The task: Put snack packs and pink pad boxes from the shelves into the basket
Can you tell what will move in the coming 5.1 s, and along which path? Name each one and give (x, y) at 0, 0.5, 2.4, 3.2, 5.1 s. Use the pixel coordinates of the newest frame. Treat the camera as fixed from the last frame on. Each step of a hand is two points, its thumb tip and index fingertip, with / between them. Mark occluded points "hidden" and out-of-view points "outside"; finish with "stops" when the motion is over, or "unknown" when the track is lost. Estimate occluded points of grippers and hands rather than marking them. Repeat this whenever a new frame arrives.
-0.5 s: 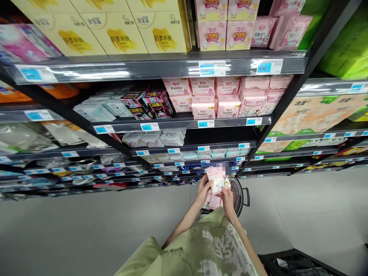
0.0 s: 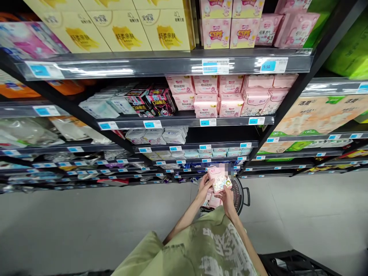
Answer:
pink pad pack with cartoon print: (220, 178) (219, 178) hidden (207, 134) (227, 133)
right hand: (224, 185)/(220, 185) (222, 186)/(220, 189) (229, 210)/(228, 210) (232, 209)/(230, 210) (262, 224)/(260, 203)

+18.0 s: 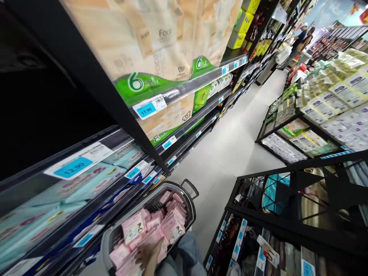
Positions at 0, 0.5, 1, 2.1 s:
pink pad pack with cartoon print: hidden (157, 255) outside outside

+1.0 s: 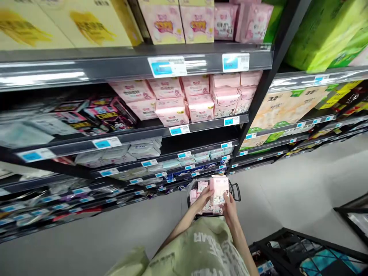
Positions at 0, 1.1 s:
left hand: (215, 191)/(217, 185) (205, 192)/(207, 185)
right hand: (224, 193)/(223, 190) (219, 202)/(226, 192)

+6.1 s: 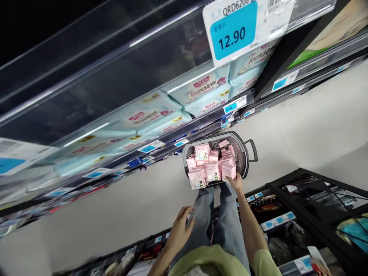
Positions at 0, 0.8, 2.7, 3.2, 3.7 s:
pink pad pack with cartoon print: (228, 170) (197, 211) outside (161, 258) hidden
pink pad pack with cartoon print: hidden (226, 167) outside (332, 255) outside
left hand: (194, 216)/(196, 210) (199, 210)/(197, 205) outside outside/(170, 224) unknown
right hand: (227, 175)/(232, 174) (227, 175)/(230, 176) outside unknown

